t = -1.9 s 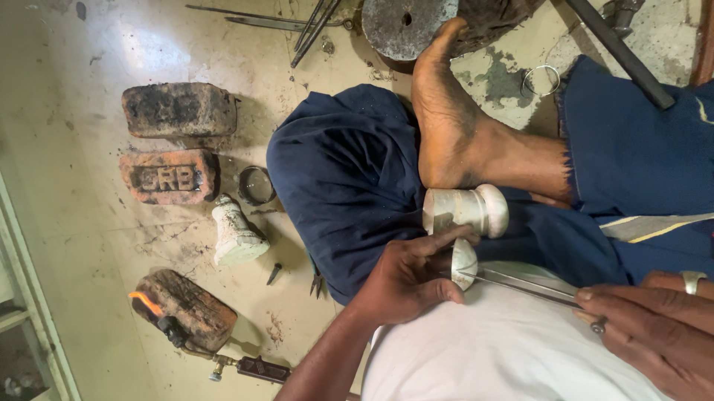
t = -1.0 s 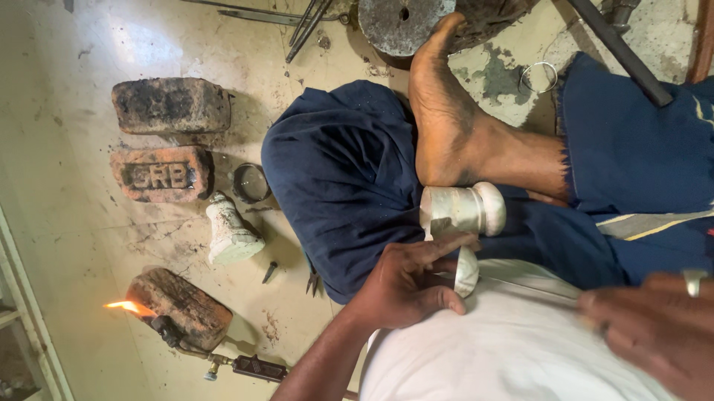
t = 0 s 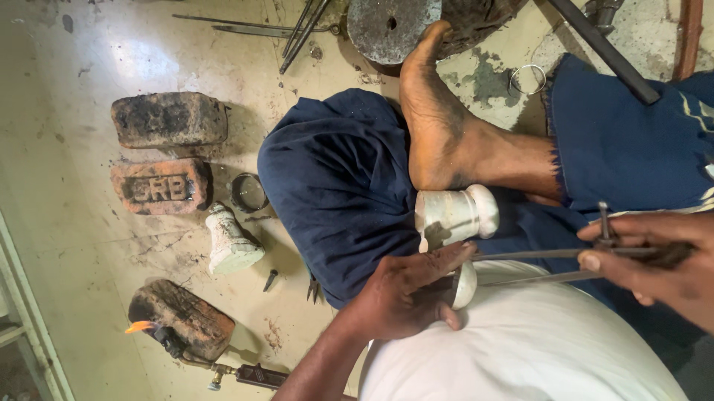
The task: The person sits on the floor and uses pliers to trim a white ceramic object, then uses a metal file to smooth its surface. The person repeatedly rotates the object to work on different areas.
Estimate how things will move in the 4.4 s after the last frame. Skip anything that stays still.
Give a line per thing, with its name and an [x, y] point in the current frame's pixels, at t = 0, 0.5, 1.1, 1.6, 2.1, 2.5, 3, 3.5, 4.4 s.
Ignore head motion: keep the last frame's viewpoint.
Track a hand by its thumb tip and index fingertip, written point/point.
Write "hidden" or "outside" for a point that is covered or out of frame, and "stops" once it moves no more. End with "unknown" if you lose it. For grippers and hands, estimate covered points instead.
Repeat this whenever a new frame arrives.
small white dome-shaped cap: [465, 284] [457, 271] [453, 264] [453, 265] [465, 273] [470, 280] [472, 280] [473, 285] [459, 267]
metal divider compass: [578, 264] [594, 262] [588, 280] [591, 285] [599, 301] [593, 292] [583, 306] [582, 310] [607, 256]
left hand: [463, 325]/[468, 243] [456, 319]/[456, 229] [442, 299]/[462, 225] [444, 299]/[464, 230] [463, 314]/[472, 243] [473, 324]/[477, 247] [474, 324]/[478, 243] [471, 330]/[479, 245] [458, 312]/[466, 233]
right hand: [586, 260]/[587, 244] [608, 261]/[610, 252] [618, 290]/[611, 281] [616, 302]/[597, 286] [614, 320]/[608, 290] [623, 318]/[609, 289] [620, 327]/[608, 299] [626, 327]/[612, 302] [638, 257]/[644, 245]

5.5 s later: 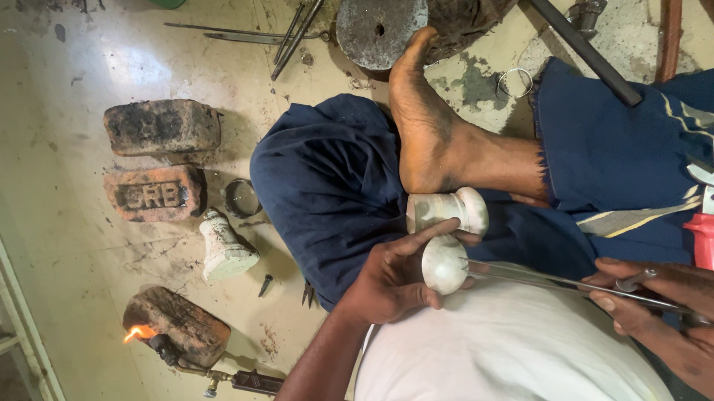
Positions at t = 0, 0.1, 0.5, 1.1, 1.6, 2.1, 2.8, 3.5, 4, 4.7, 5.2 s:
small white dome-shaped cap: [445, 264] [445, 264] [450, 274] [465, 282] [468, 287] [466, 286] [466, 282] [462, 277] [455, 269] [456, 273] [467, 280]
metal divider compass: [586, 288] [586, 288] [590, 294] [580, 307] [592, 276] [588, 294] [567, 333] [593, 257] [596, 274] [598, 296] [599, 312]
left hand: [443, 305]/[456, 221] [445, 306]/[457, 223] [457, 319]/[467, 233] [464, 323]/[477, 240] [465, 328]/[479, 241] [462, 332]/[477, 244] [457, 315]/[480, 237] [465, 324]/[472, 236] [442, 302]/[462, 232] [444, 301]/[469, 238] [464, 319]/[478, 245]
right hand: [601, 303]/[597, 267] [605, 302]/[600, 269] [633, 318]/[616, 283] [618, 321]/[604, 292] [601, 288]/[602, 255] [596, 297]/[596, 261] [595, 335]/[589, 303] [614, 250]/[619, 234] [624, 285]/[623, 283] [623, 316]/[620, 280] [628, 331]/[616, 299]

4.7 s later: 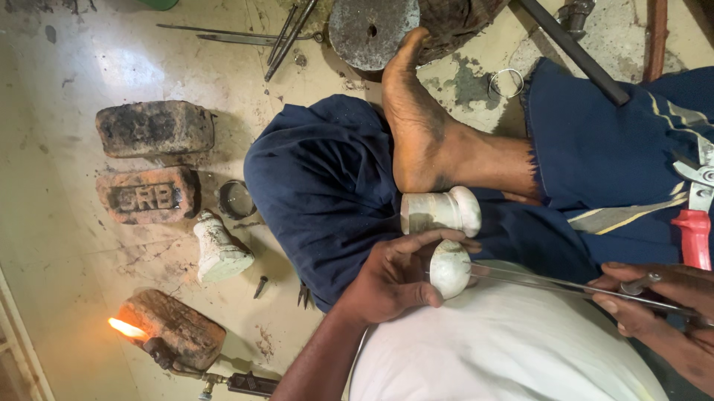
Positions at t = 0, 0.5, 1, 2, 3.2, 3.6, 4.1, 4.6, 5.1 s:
small white dome-shaped cap: [450, 268] [460, 276] [465, 283] [468, 284] [455, 263] [455, 266] [467, 275] stops
metal divider compass: [589, 291] [590, 307] [588, 290] [585, 261] [598, 296] [599, 299] [586, 316] [591, 296] [574, 331]
left hand: [437, 296]/[462, 234] [457, 315]/[471, 241] [466, 328]/[475, 247] [467, 332]/[476, 242] [439, 288]/[472, 228] [440, 294]/[471, 233] [462, 315]/[479, 242] [470, 323]/[481, 245] [469, 316]/[482, 243]
right hand: [613, 310]/[610, 275] [618, 325]/[606, 294] [600, 292]/[602, 275] [591, 252]/[602, 235] [629, 326]/[614, 305] [632, 335]/[617, 302] [628, 339]/[616, 308] [620, 329]/[612, 300] [636, 363]/[617, 337]

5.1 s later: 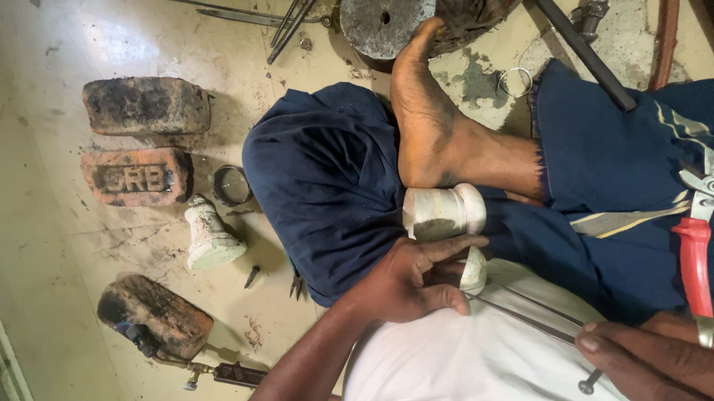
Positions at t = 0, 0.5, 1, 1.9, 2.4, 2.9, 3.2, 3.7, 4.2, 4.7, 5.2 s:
small white dome-shaped cap: [474, 272] [472, 275] [474, 279] [470, 254] [466, 279] [461, 270] [461, 269] [468, 279] [473, 284] stops
metal divider compass: [569, 330] [574, 334] [575, 330] [630, 260] [591, 294] [588, 303] [590, 308] [585, 319] [583, 324] [580, 331] [580, 333]
left hand: [471, 313]/[486, 239] [470, 315]/[484, 240] [471, 324]/[486, 244] [466, 304]/[486, 223] [452, 317]/[472, 253] [451, 308]/[479, 235] [452, 308]/[479, 237] [463, 318]/[485, 247] [469, 330]/[489, 250] stops
right hand: [628, 362]/[612, 337] [613, 334]/[597, 308] [613, 355]/[597, 319] [668, 271]/[664, 266] [629, 284]/[600, 306] [628, 339]/[610, 303] [623, 341]/[613, 306] [615, 339]/[613, 310] [600, 327]/[604, 304] [607, 355]/[607, 333] [611, 358]/[608, 336]

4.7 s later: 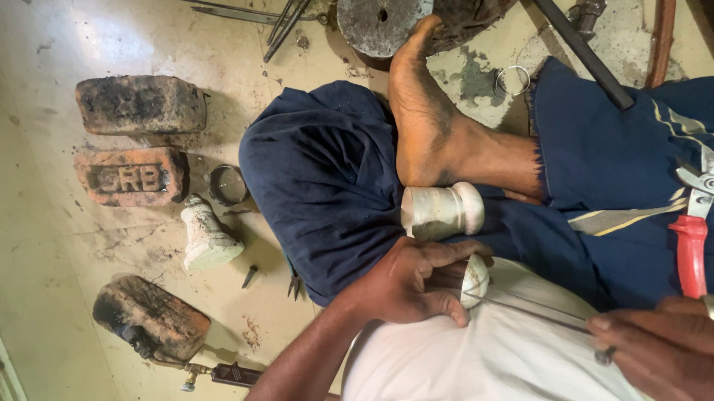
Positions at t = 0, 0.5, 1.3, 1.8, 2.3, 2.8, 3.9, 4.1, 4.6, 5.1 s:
small white dome-shaped cap: [474, 281] [474, 285] [472, 289] [464, 272] [462, 272] [465, 277] [469, 287] [465, 284] [456, 259] [454, 261]
metal divider compass: [580, 327] [580, 330] [590, 276] [595, 286] [588, 308] [570, 317] [590, 288] [580, 326] [592, 291] [597, 296]
left hand: [469, 327]/[485, 247] [469, 331]/[488, 251] [467, 334]/[489, 250] [465, 321]/[480, 247] [457, 307]/[479, 241] [464, 318]/[477, 247] [467, 332]/[470, 229] [465, 329]/[472, 239] [459, 309]/[466, 221] [450, 309]/[472, 223]
right hand: [608, 352]/[607, 329] [612, 355]/[608, 332] [604, 272]/[613, 254] [606, 293]/[604, 275] [603, 327]/[600, 301] [592, 332]/[574, 309] [587, 289]/[584, 266] [606, 358]/[594, 334] [596, 311]/[591, 281] [591, 310]/[588, 285]

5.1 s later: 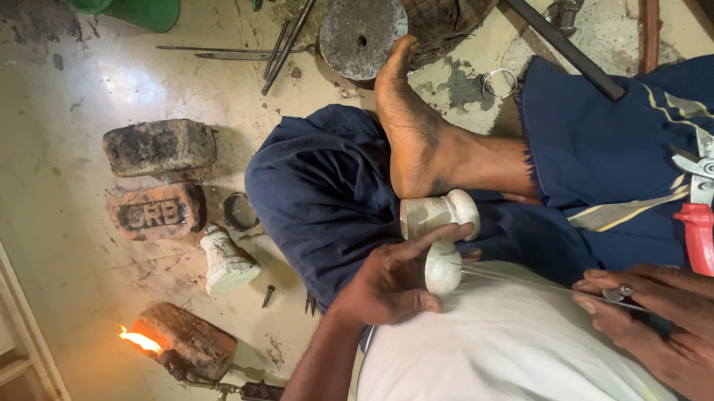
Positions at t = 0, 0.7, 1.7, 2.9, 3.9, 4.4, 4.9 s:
small white dome-shaped cap: [443, 267] [451, 275] [458, 281] [438, 224] [436, 187] [453, 200] [459, 216]
metal divider compass: [580, 294] [565, 305] [562, 316] [585, 279] hidden hidden hidden
red-handled metal snips: [700, 204] [700, 204] [700, 204] [700, 204] [536, 266] [520, 278] [520, 279]
left hand: [441, 314]/[458, 229] [452, 322]/[464, 236] [457, 328]/[467, 240] [425, 226]/[441, 180] [389, 166]/[440, 132] [400, 168]/[449, 156] [413, 183]/[447, 151]
right hand: [593, 308]/[588, 282] [592, 321]/[585, 299] [618, 345]/[595, 321] [660, 280]/outside [526, 305]/[522, 238] [511, 320]/[489, 244] [513, 326]/[493, 257]

